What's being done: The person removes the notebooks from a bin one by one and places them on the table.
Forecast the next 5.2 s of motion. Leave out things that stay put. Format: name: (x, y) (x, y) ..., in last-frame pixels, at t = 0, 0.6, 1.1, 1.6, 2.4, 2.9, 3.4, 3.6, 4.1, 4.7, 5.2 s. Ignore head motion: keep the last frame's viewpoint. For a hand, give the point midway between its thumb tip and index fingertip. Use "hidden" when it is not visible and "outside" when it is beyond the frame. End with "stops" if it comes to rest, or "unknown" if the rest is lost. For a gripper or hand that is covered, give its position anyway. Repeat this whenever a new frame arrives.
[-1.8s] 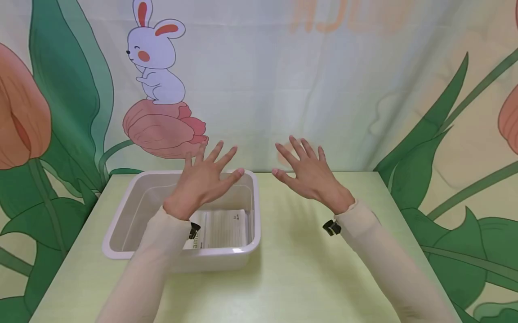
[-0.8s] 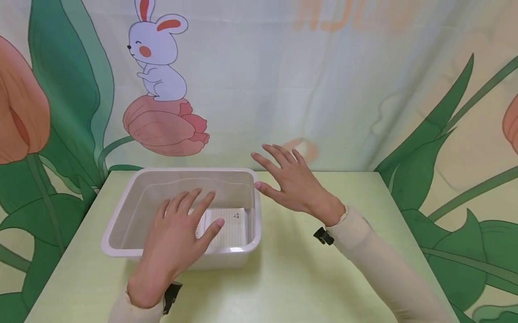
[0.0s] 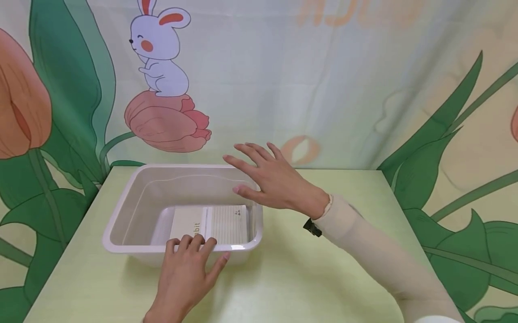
cream Gambit notebook: (209, 225) (209, 225) (209, 225) (209, 225) (210, 234) (210, 236) (210, 239) (211, 239) (211, 239) (210, 236) (202, 222)

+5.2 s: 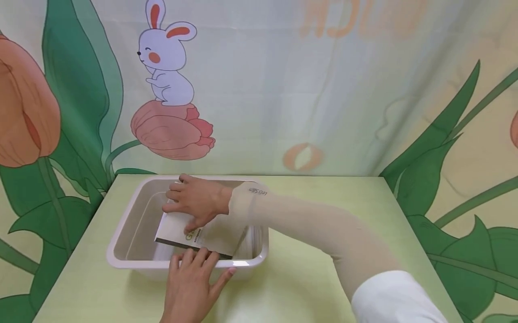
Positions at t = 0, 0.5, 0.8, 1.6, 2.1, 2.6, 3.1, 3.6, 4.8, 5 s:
cream Gambit notebook: (207, 228) (186, 199) (219, 170) (320, 198) (303, 209) (292, 211) (291, 211) (292, 203) stops
right hand: (179, 214) (175, 179) (214, 147) (308, 170) (288, 179) (274, 183) (272, 181) (274, 169) (193, 191) (178, 198)

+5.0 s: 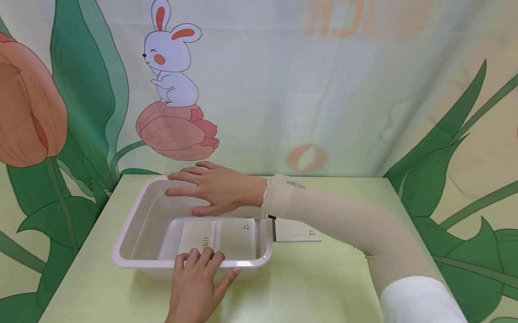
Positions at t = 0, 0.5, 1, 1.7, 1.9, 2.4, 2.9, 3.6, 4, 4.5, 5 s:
cream Gambit notebook: (218, 239) (218, 239) (218, 239) (219, 245) (219, 244) (220, 244) (219, 238) (203, 198) (234, 162) (325, 177) (359, 212)
right hand: (182, 198) (177, 217) (183, 229) (189, 236) (189, 235) (191, 234) (190, 223) (191, 169) (234, 134) (323, 156) (346, 185)

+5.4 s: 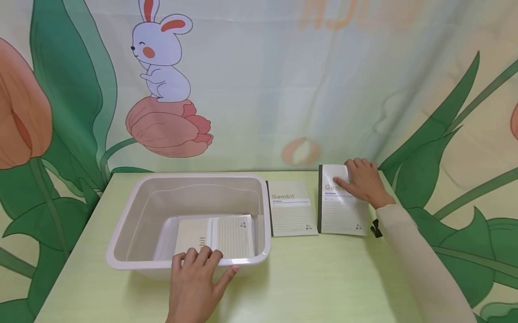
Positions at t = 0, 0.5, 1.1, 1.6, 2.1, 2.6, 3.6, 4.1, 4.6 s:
cream Gambit notebook: (342, 200) (336, 204) (333, 205) (350, 203) stops
right hand: (326, 173) (314, 177) (310, 178) (314, 163) (304, 158) (274, 158) (188, 197) (179, 219) (182, 236)

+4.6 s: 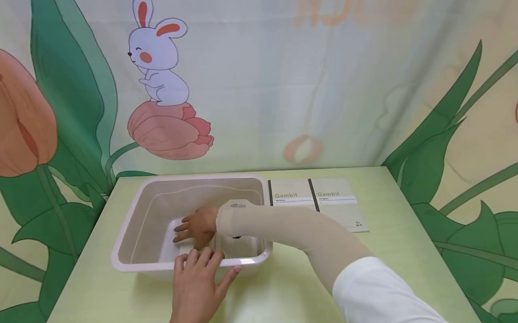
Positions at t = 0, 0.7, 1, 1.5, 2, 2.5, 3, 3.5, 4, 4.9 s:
cream Gambit notebook: (218, 244) (217, 244) (217, 245) (219, 241) (208, 228) (197, 188) (250, 154) (326, 194) (316, 247) (307, 270)
right hand: (186, 237) (192, 234) (193, 232) (193, 232) (183, 210) (184, 168) (253, 127) (316, 165) (296, 206) (286, 227)

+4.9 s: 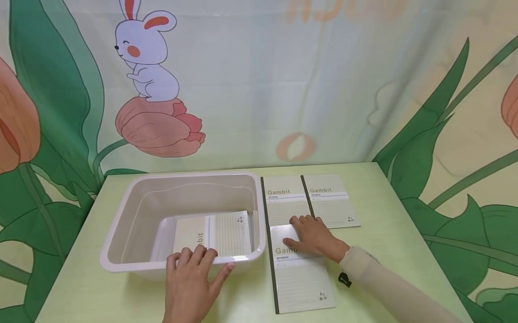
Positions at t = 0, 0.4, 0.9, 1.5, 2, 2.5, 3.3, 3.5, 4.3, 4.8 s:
right hand: (279, 224) (278, 219) (271, 192) (217, 178) (176, 202) (175, 226) (182, 234) (182, 236) (185, 234) (183, 230)

